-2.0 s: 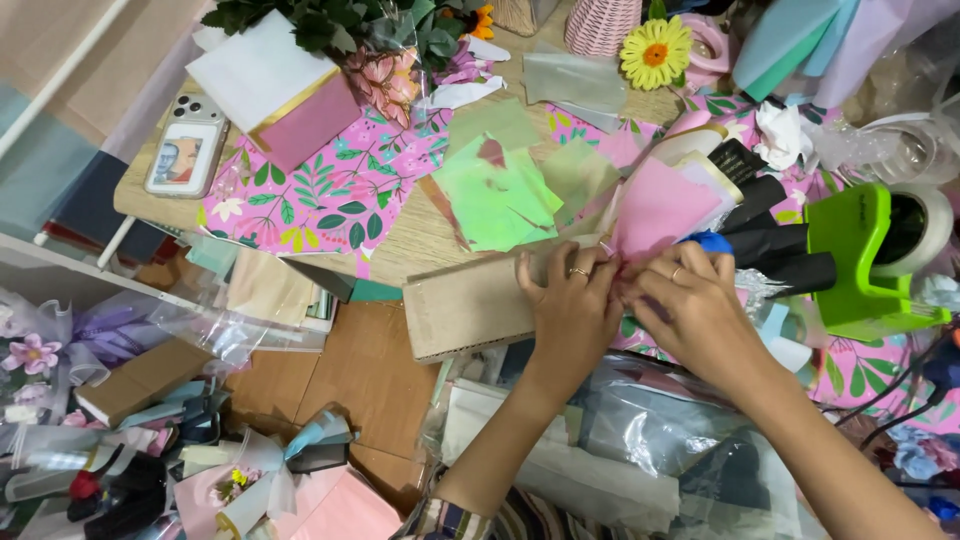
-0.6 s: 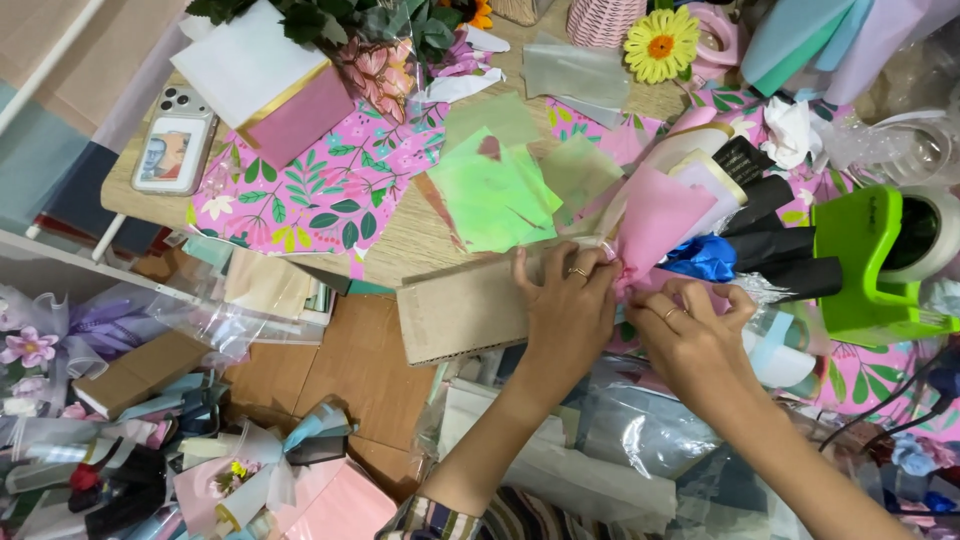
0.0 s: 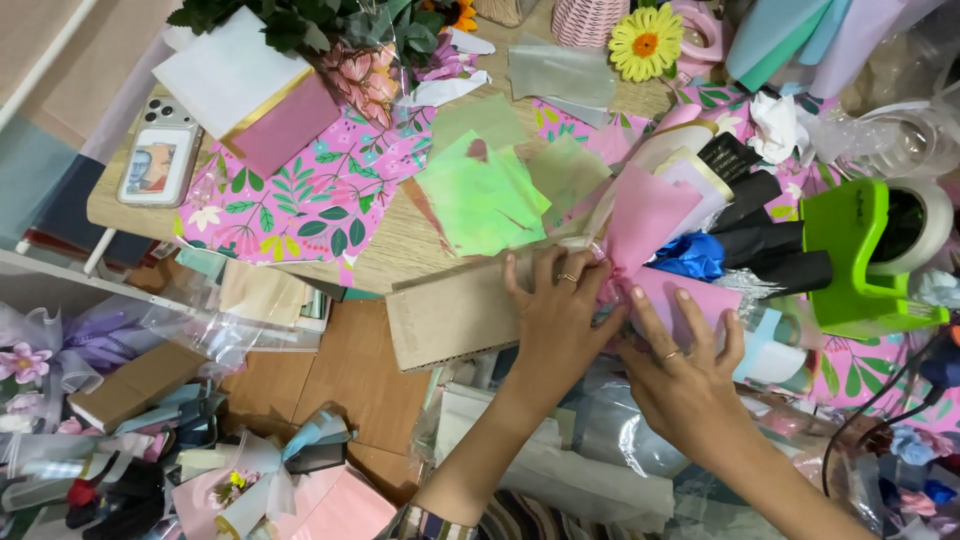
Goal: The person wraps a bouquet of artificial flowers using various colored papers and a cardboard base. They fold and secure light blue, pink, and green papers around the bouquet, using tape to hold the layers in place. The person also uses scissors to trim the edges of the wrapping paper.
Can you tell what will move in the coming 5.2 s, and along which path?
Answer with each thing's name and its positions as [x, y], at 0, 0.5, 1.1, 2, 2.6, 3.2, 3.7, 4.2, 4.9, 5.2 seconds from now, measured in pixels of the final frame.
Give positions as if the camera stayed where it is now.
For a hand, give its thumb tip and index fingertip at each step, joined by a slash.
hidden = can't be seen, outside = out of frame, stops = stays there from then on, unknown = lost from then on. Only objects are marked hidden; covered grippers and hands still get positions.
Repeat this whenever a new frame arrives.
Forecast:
left hand: [628, 301]/[608, 268] [622, 309]/[606, 270] [609, 318]/[600, 262] [610, 316]/[598, 263] [608, 318]/[596, 264] [610, 316]/[597, 263] [609, 315]/[599, 264] [607, 311]/[600, 262] [614, 315]/[605, 259] [650, 343]/[603, 245]
right hand: [637, 367]/[621, 347] [728, 209]/[716, 185] [689, 205]/[698, 215] [618, 175]/[601, 176] [594, 246]/[587, 228] [591, 225]/[584, 220] [588, 227]/[583, 233] [648, 150]/[642, 159] [695, 205]/[702, 217] [736, 228]/[731, 204]

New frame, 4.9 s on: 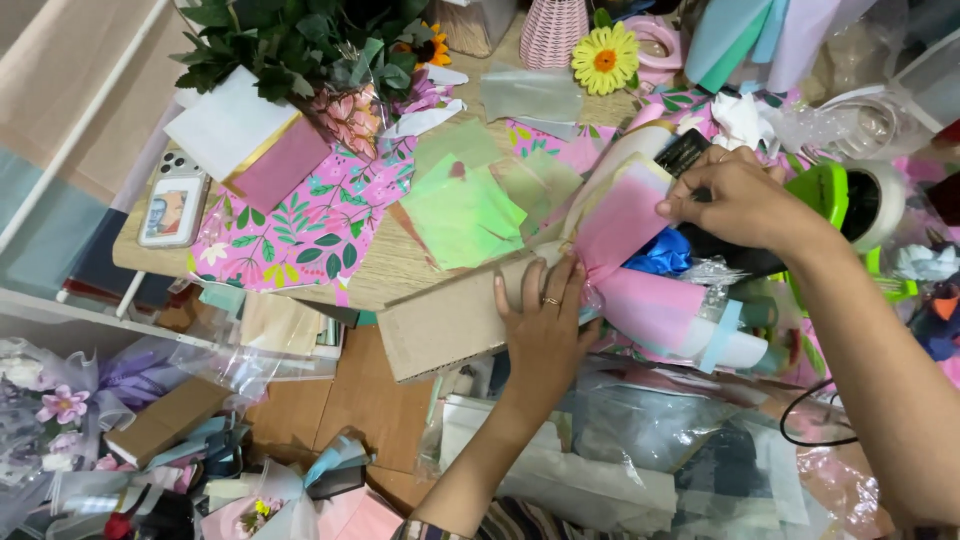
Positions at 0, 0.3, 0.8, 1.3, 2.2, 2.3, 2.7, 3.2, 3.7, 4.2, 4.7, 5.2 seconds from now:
bouquet wrapped in pink paper on a cardboard base: [594, 278] [593, 282] [593, 288] [685, 354] [546, 312] [469, 296] [373, 297] [615, 242] stops
left hand: [596, 319]/[578, 266] [622, 342]/[572, 253] [534, 372]/[494, 275] [663, 497]/[566, 393] [531, 456]/[502, 381] [465, 438]/[435, 379] [387, 435]/[361, 384] [594, 364]/[582, 328] [613, 371]/[568, 342] outside/[760, 515] outside outside
right hand: [658, 209]/[669, 219] [682, 227]/[680, 205] [643, 442]/[628, 406] [707, 383]/[683, 400] [672, 397]/[655, 342] [640, 397]/[634, 354] [633, 396]/[625, 363] outside outside/[839, 500] [885, 476]/[846, 447] outside outside

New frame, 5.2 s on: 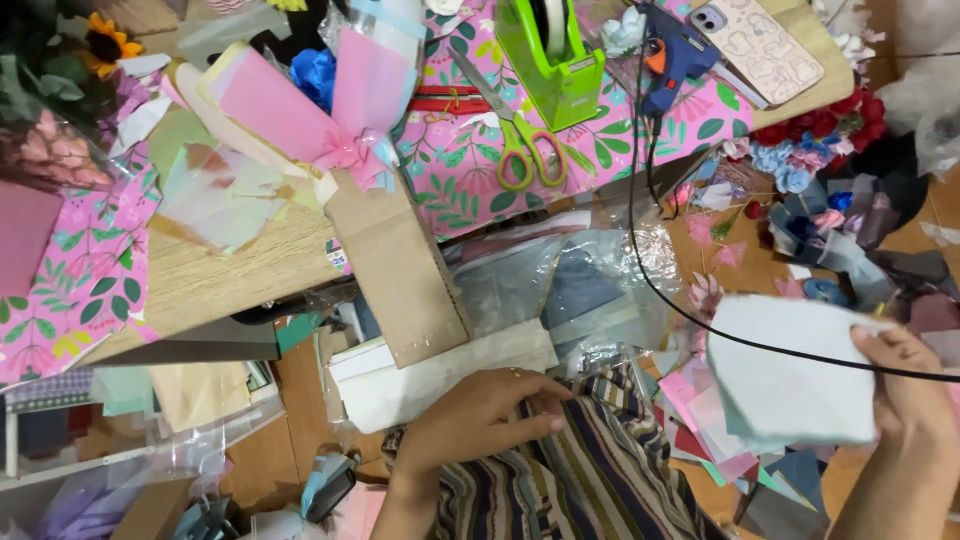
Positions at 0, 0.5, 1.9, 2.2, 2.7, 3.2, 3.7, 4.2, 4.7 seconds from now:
dark green paper sheet with gold edge: [750, 426] [608, 419] [378, 238] [398, 212] [402, 192] [394, 206] [363, 253] [363, 193] [378, 204]
white paper sheet: [797, 369] hidden [246, 212] [152, 226] [182, 191] [172, 181] stops
left hand: [562, 420]/[574, 399] [443, 410]/[453, 385] [187, 270]/[210, 274] [125, 283]/[114, 270] [209, 227]/[159, 201] [215, 223]/[234, 197] [250, 246]/[273, 266] [245, 191]/[272, 213] [270, 197]/[290, 222]
right hand: [852, 332]/[857, 327] [609, 335]/[597, 320] [401, 203]/[392, 188] [441, 181]/[440, 153] [442, 178]/[455, 148] [437, 187]/[450, 161] [440, 186]/[465, 196] [422, 114]/[430, 125] [434, 140]/[441, 151]

